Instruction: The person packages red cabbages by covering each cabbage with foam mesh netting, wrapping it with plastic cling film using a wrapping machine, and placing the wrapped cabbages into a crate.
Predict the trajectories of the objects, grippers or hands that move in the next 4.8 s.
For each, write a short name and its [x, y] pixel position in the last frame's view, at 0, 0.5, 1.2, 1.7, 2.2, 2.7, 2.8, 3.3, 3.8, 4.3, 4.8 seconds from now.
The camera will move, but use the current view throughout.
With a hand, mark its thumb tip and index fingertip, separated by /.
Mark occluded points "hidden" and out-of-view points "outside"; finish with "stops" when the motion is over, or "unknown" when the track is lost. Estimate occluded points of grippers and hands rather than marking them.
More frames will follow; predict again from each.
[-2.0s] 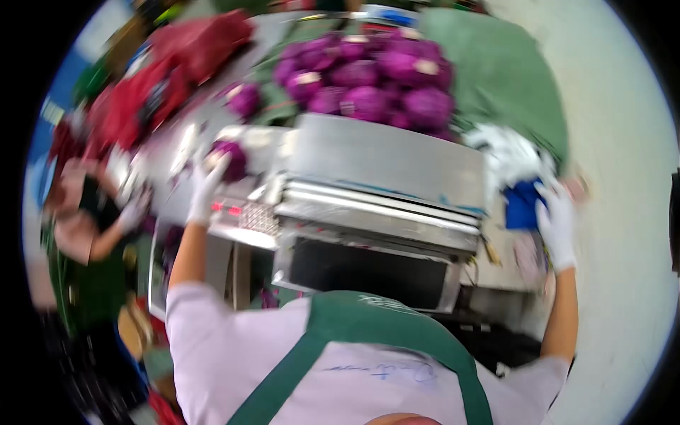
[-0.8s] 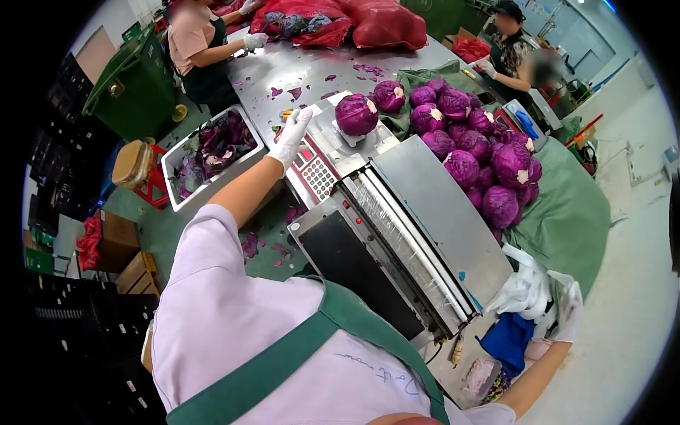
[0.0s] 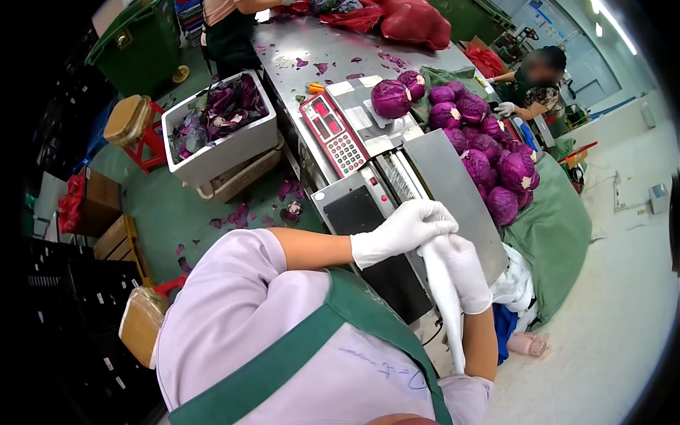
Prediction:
red cabbage: [391, 99] [391, 99] [389, 111] [348, 123] [364, 198] [471, 227] [477, 214] [467, 210] [476, 213] stops
white foam mesh sleeve: [444, 292] [347, 206] [396, 98] [346, 124] [368, 196] [471, 224] [476, 216] [465, 211] [475, 214] [475, 214] [481, 212]
piece of clear cling film: hidden hidden hidden hidden hidden hidden hidden hidden hidden [455, 230] [477, 215]
left hand: [453, 216]/[455, 207] [395, 121]/[394, 130] [373, 89]/[372, 88] [340, 96]/[359, 114] [371, 135]/[392, 150] [472, 146]/[473, 131] [502, 166]/[500, 159] [488, 186]/[482, 199] [411, 152]/[429, 160] [424, 182]/[418, 186] [466, 218]/[499, 193]
right hand: [452, 230]/[436, 235] [408, 158]/[408, 164] [419, 105]/[409, 114] [400, 102]/[387, 103] [426, 206]/[415, 206] [505, 234]/[489, 213] [510, 217]/[492, 204] [497, 210]/[483, 202] [487, 287]/[490, 274] [476, 278]/[476, 283] [468, 237]/[503, 212]

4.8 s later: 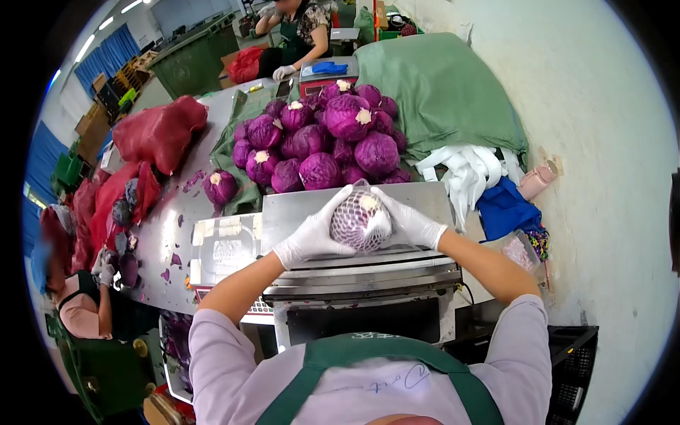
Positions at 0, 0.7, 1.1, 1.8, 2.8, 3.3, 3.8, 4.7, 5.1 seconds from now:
red cabbage: [360, 220] [368, 336] [370, 341] [389, 369] [349, 406] [569, 389] [556, 355] hidden hidden
large red cabbage: [348, 117] [348, 117] [348, 117] [348, 117] [348, 117] [348, 117] [348, 117] [351, 120] [345, 169]
white foam mesh sleeve: [360, 220] [368, 336] [370, 342] [389, 369] [349, 406] [569, 389] [556, 355] hidden hidden
piece of clear cling film: [360, 228] [364, 319] [362, 337] [388, 367] [345, 394] [569, 389] [556, 356] hidden hidden
left hand: [355, 251]/[348, 187] [345, 330]/[362, 338] [300, 343]/[309, 346] [375, 356]/[386, 359] [363, 393]/[380, 398] [497, 421]/[504, 415] [339, 268]/[325, 234] [344, 97]/[332, 101] [319, 134]/[341, 143]
right hand: [381, 244]/[374, 190] [392, 329]/[383, 317] [419, 345]/[414, 348] [392, 351]/[390, 352] [392, 402]/[380, 396] [580, 390]/[576, 378] [576, 346]/[572, 345] [352, 138]/[374, 101] [352, 191]/[372, 128]

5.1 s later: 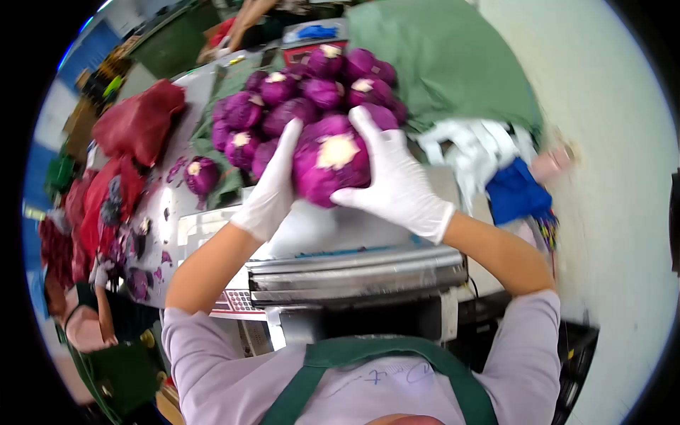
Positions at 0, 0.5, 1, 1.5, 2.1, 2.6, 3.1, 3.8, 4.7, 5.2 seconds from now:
large red cabbage: [331, 161] [337, 233] [341, 226] [323, 245] [323, 245] [323, 245] [330, 216] [328, 380] [343, 358] [352, 220]
white foam mesh sleeve: hidden hidden [484, 115] [396, 362] [399, 370] [334, 290] [324, 192] [344, 378] [342, 348] [354, 225]
left hand: [296, 119]/[327, 125] [318, 207]/[310, 170] [325, 216]/[326, 188] [348, 330]/[341, 308] [317, 335]/[326, 337] [264, 268]/[282, 266] [297, 213]/[298, 207] [276, 319]/[311, 325] [249, 330]/[286, 308] [331, 202]/[337, 177]
right hand: [340, 194]/[366, 110] [437, 186]/[438, 163] [486, 148]/[488, 142] [375, 361]/[373, 360] [366, 332]/[357, 318] [383, 294]/[383, 282] [361, 184]/[343, 184] [362, 379]/[350, 375] [398, 311]/[359, 280] [384, 179]/[360, 172]

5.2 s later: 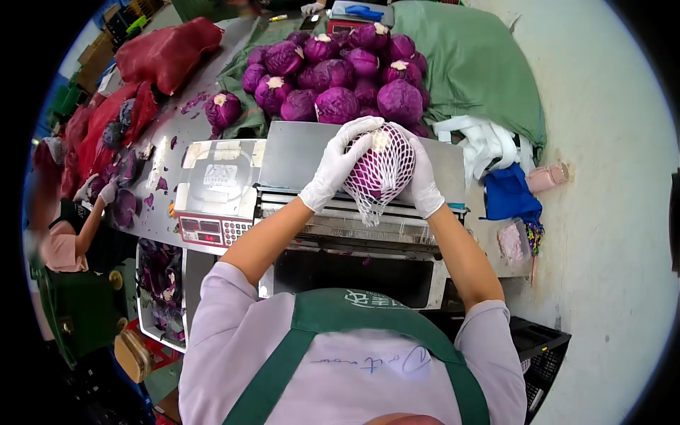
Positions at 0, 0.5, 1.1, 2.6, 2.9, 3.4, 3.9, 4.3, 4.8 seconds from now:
large red cabbage: [377, 161] [378, 166] [379, 169] [365, 296] [369, 297] [376, 321] [383, 379] [348, 393] [511, 424]
white foam mesh sleeve: [377, 167] [378, 171] [378, 172] [365, 296] [369, 297] [376, 321] [383, 379] [348, 393] [511, 424]
piece of clear cling film: hidden hidden hidden [360, 279] [361, 300] [377, 324] [385, 380] [348, 397] outside
left hand: [370, 135]/[378, 119] [349, 124]/[371, 132] [301, 217]/[328, 210] [332, 299]/[336, 304] [286, 291]/[294, 300] [345, 317]/[350, 317] [386, 324]/[402, 329] [324, 365]/[356, 343] outside/[507, 398]
right hand: [413, 134]/[393, 124] [413, 149]/[396, 147] [425, 228]/[423, 225] [404, 293]/[386, 293] [411, 310]/[408, 313] [398, 314]/[390, 312] [393, 343]/[373, 336] [399, 369]/[373, 352] [523, 420]/[526, 407]

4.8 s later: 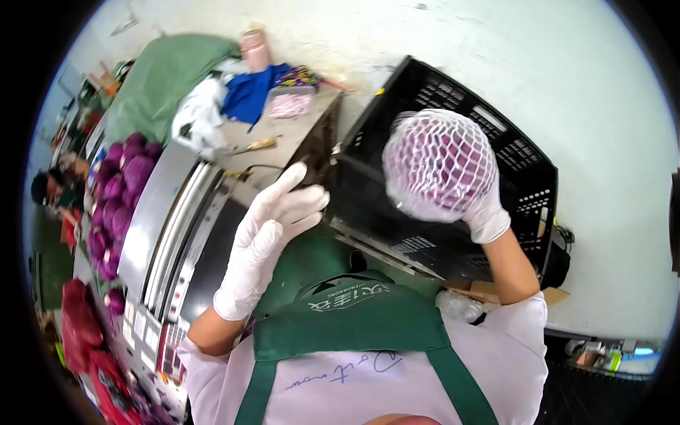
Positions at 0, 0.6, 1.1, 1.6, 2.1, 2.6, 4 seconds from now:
red cabbage: [409, 130] [409, 130] [394, 103] [386, 115] [386, 115] hidden hidden
large red cabbage: [440, 165] [446, 131] [438, 124] [428, 137] [428, 137] hidden hidden
red cabbage: [122, 220] [122, 220] [122, 220] [122, 220] [122, 220] [117, 219] [115, 353]
white foam mesh sleeve: [409, 130] [409, 130] [394, 103] [386, 115] [386, 115] hidden hidden
white foam mesh sleeve: [440, 165] [446, 131] [438, 124] [428, 137] [428, 137] hidden hidden
piece of clear cling film: [409, 131] [409, 131] [394, 103] [386, 115] [386, 115] hidden hidden
piece of clear cling film: [438, 167] [447, 130] [438, 123] [428, 137] [428, 137] hidden hidden
left hand: [269, 222]/[294, 172] [423, 125]/[398, 126] [422, 102]/[407, 96] [294, 171]/[297, 146] [127, 223]/[99, 215] [111, 217]/[105, 215] [134, 303]/[137, 297]
right hand: [469, 144]/[440, 134] [466, 133]/[449, 129] [460, 123]/[443, 123] [446, 75]/[447, 63] [225, 109]/[215, 96] [201, 102]/[199, 101] [133, 286]/[145, 298]

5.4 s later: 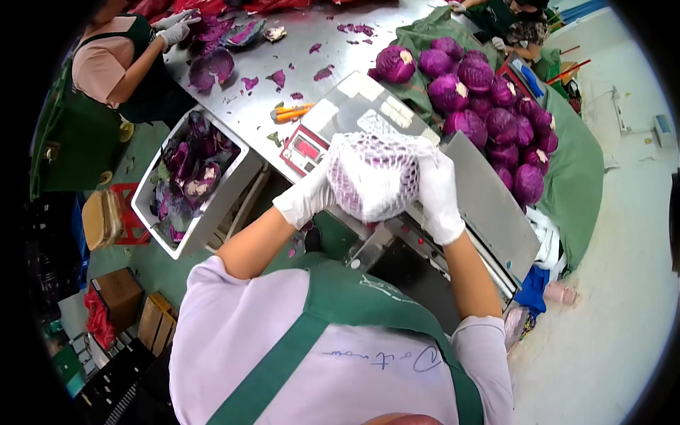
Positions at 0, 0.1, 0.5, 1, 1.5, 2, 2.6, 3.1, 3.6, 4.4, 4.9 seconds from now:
red cabbage: [372, 181] [381, 215] [441, 322] [527, 257] [508, 235] [513, 236] [513, 236] [513, 236] [513, 236] [513, 236] [511, 255]
white foam mesh sleeve: [374, 175] [381, 212] [429, 311] [519, 254] [502, 236] [511, 236] [511, 236] [511, 236] [511, 236] [511, 236] [508, 254]
piece of clear cling film: hidden hidden hidden hidden hidden hidden hidden hidden hidden [541, 264] [510, 261]
left hand: [340, 139]/[365, 148] [334, 153]/[370, 169] [436, 260]/[451, 265] [535, 230]/[536, 226] [518, 203]/[516, 210] [496, 200]/[497, 193] [503, 231]/[503, 227] [506, 240]/[506, 237] [434, 201]/[461, 204] [537, 227]/[544, 216] [518, 255]/[516, 232]
right hand: [419, 148]/[403, 143] [438, 188]/[421, 180] [476, 302]/[459, 288] [538, 246]/[532, 234] [530, 233]/[522, 223] [575, 310]/[570, 308] [449, 421]/[443, 417] [455, 424]/[451, 419] [525, 296]/[525, 282] [564, 278]/[566, 275] [511, 282]/[527, 245]

